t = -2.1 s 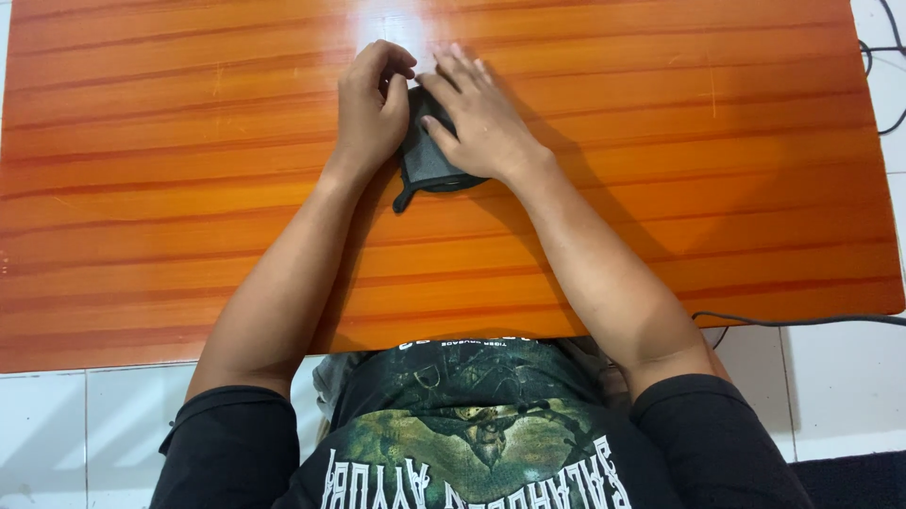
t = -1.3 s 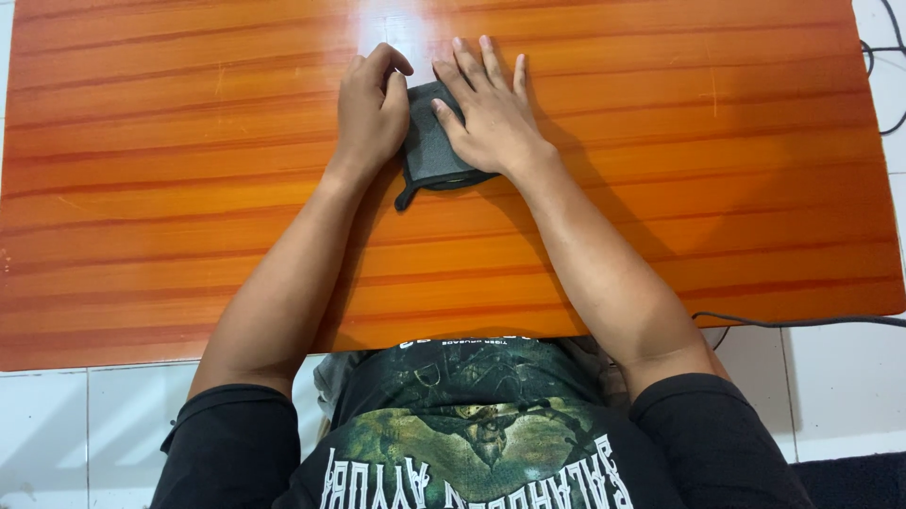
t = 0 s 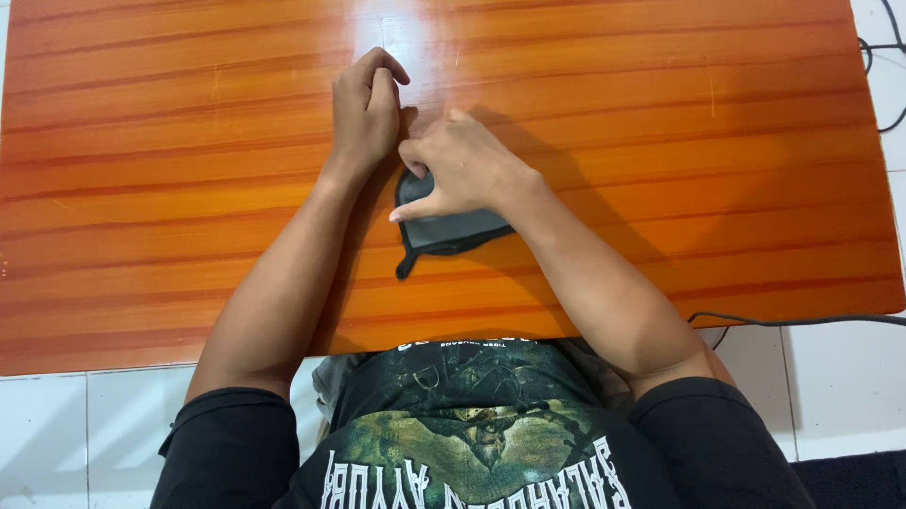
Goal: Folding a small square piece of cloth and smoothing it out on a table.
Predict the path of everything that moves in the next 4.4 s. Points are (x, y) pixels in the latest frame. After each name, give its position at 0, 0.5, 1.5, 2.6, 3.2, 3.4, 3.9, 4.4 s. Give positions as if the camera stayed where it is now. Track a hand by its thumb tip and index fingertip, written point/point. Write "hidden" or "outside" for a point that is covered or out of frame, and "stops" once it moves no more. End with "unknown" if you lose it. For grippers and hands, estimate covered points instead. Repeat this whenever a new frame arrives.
grey cloth with black trim: (450, 202) (467, 240) (475, 191) (464, 145) (462, 162) stops
left hand: (377, 70)/(402, 83) (379, 74)/(404, 88) (379, 74)/(404, 88) (380, 73)/(405, 90) (422, 102)/(428, 103) (430, 123)/(428, 117) (429, 113)/(438, 88) (406, 79)/(410, 72)
right hand: (398, 224)/(433, 176) (418, 204)/(453, 204) (444, 141)/(463, 142) (451, 106)/(455, 98) (440, 153)/(463, 148) (452, 159)/(478, 166) (448, 164)/(475, 164) (436, 158)/(470, 161)

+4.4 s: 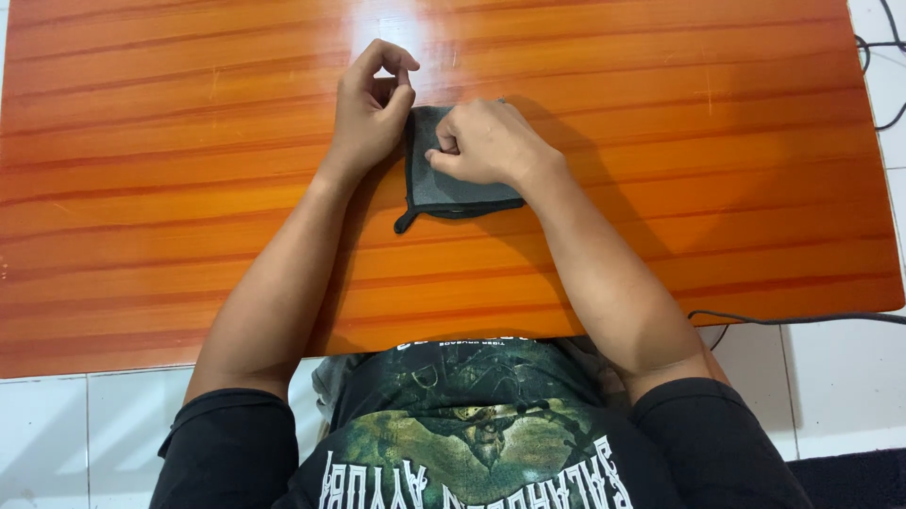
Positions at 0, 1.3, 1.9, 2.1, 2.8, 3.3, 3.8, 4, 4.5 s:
grey cloth with black trim: (462, 158) (462, 137) (463, 138) (462, 138) (446, 192) (427, 279) (547, 260) (538, 241) (495, 198)
left hand: (407, 79)/(410, 72) (408, 88)/(417, 91) (394, 78)/(418, 81) (398, 86)/(418, 80) (393, 92)/(415, 84) (395, 93)/(417, 90) (399, 94)/(418, 95) stops
right hand: (436, 158)/(470, 161) (437, 117)/(466, 126) (431, 125)/(433, 72) (431, 124)/(435, 70) (404, 207)/(416, 139) (385, 322)/(374, 236) (491, 304)/(507, 200) (479, 279)/(497, 179) (430, 209)/(469, 124)

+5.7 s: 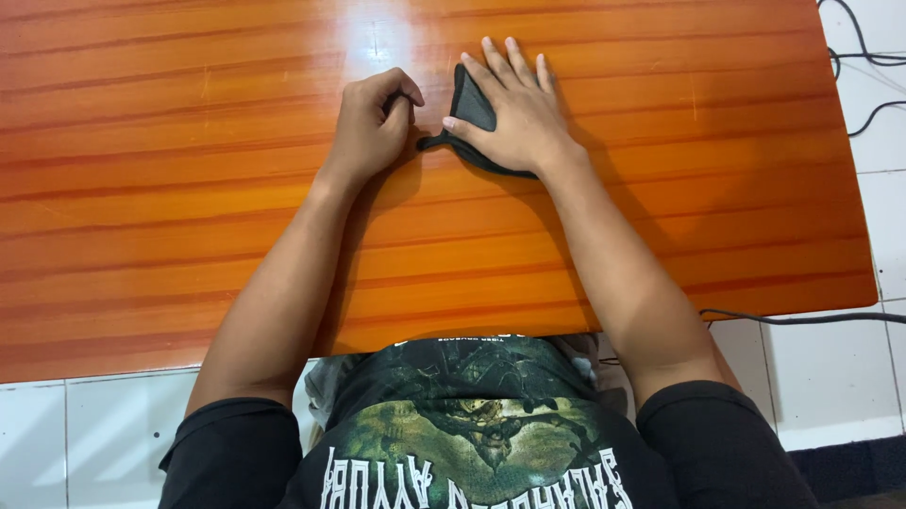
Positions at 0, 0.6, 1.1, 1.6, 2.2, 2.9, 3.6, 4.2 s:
grey cloth with black trim: (501, 122) (508, 138) (506, 137) (501, 140) (503, 139) (504, 147) (516, 150) (511, 155)
left hand: (399, 97)/(415, 98) (392, 92)/(414, 98) (387, 89)/(409, 97) (391, 99)/(413, 109) (395, 138)/(407, 150) (398, 149)/(396, 149) (410, 165)/(421, 168) (404, 157)/(411, 161)
right hand: (447, 128)/(469, 53) (451, 144)/(476, 74) (451, 146)/(474, 75) (448, 147)/(472, 75) (452, 144)/(477, 74) (454, 147)/(480, 90) (465, 153)/(489, 96) (464, 152)/(488, 102)

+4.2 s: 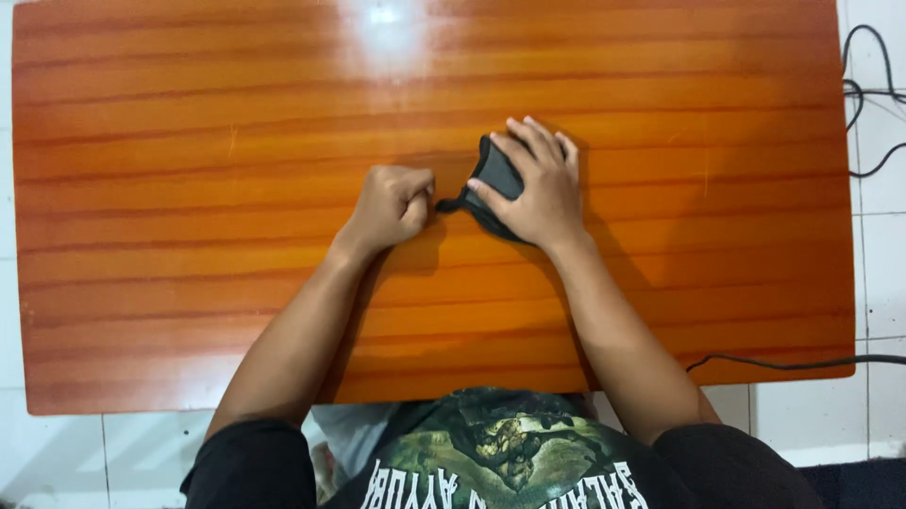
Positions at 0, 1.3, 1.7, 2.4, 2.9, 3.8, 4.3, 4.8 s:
grey cloth with black trim: (518, 188) (518, 267) (521, 180) (528, 219) (531, 289) (525, 172) (533, 230) (527, 306)
left hand: (415, 192)/(422, 196) (405, 160)/(414, 165) stops
right hand: (473, 186)/(495, 138) (476, 293)/(479, 230) (477, 195)/(486, 135) (480, 241)/(495, 179) (486, 315)/(495, 251) (479, 187)/(494, 127) (486, 250)/(502, 189) (482, 329)/(493, 267)

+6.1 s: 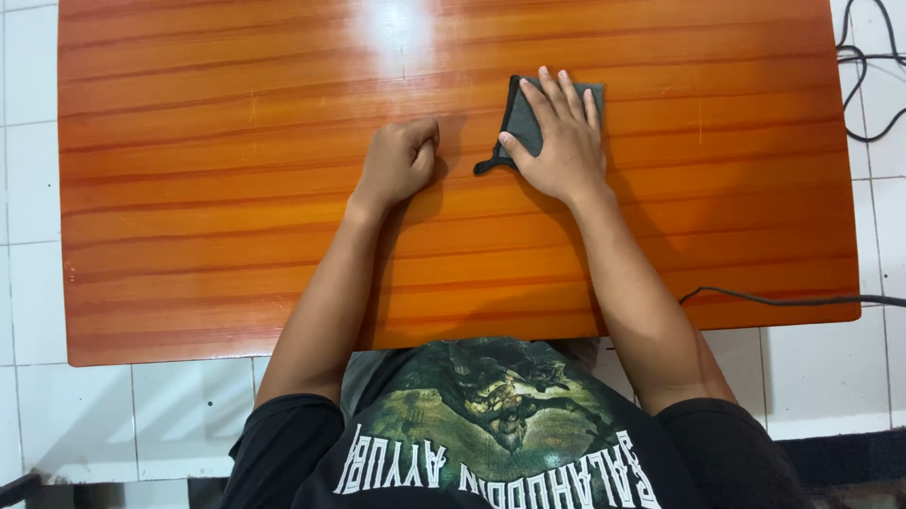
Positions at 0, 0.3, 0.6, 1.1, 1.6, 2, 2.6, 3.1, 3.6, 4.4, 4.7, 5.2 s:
grey cloth with black trim: (552, 127) (554, 127) (552, 126) (553, 126) (551, 125) (553, 143) (533, 240) (528, 158) (551, 132) (532, 251) (520, 224) (523, 161)
left hand: (421, 141)/(428, 145) (423, 141)/(430, 143) (423, 141)/(429, 144) (422, 141)/(428, 145) (421, 136)/(428, 141) (425, 120)/(431, 125) stops
right hand: (502, 138)/(524, 83) (504, 139)/(525, 82) (503, 140)/(523, 83) (503, 139)/(523, 83) (503, 137)/(523, 83) (507, 155)/(527, 100) (489, 265)/(500, 204) (485, 178)/(494, 120) (513, 144)/(525, 93) (483, 285)/(499, 216) (470, 258)/(484, 188) (485, 172)/(485, 129)

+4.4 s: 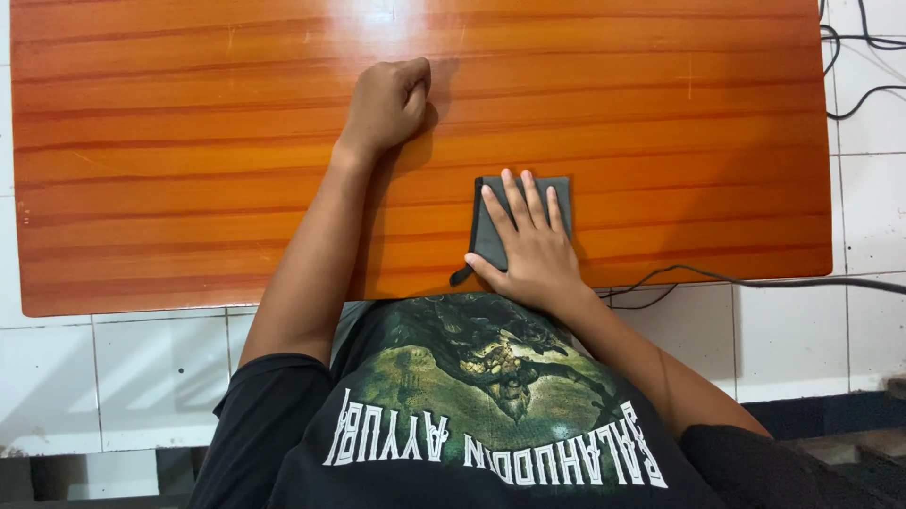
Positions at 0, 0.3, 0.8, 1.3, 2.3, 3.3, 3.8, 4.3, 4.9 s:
grey cloth with black trim: (521, 226) (510, 198) (515, 133) (536, 117) (489, 203) (537, 140) (562, 199) (517, 229) (487, 162)
right hand: (471, 261)/(488, 189) (458, 232)/(474, 160) (476, 143)/(476, 97) (503, 120)/(508, 73) (455, 229)/(446, 171) (495, 144)/(520, 93) (516, 213)/(544, 153) (474, 265)/(482, 193) (438, 200)/(450, 126)

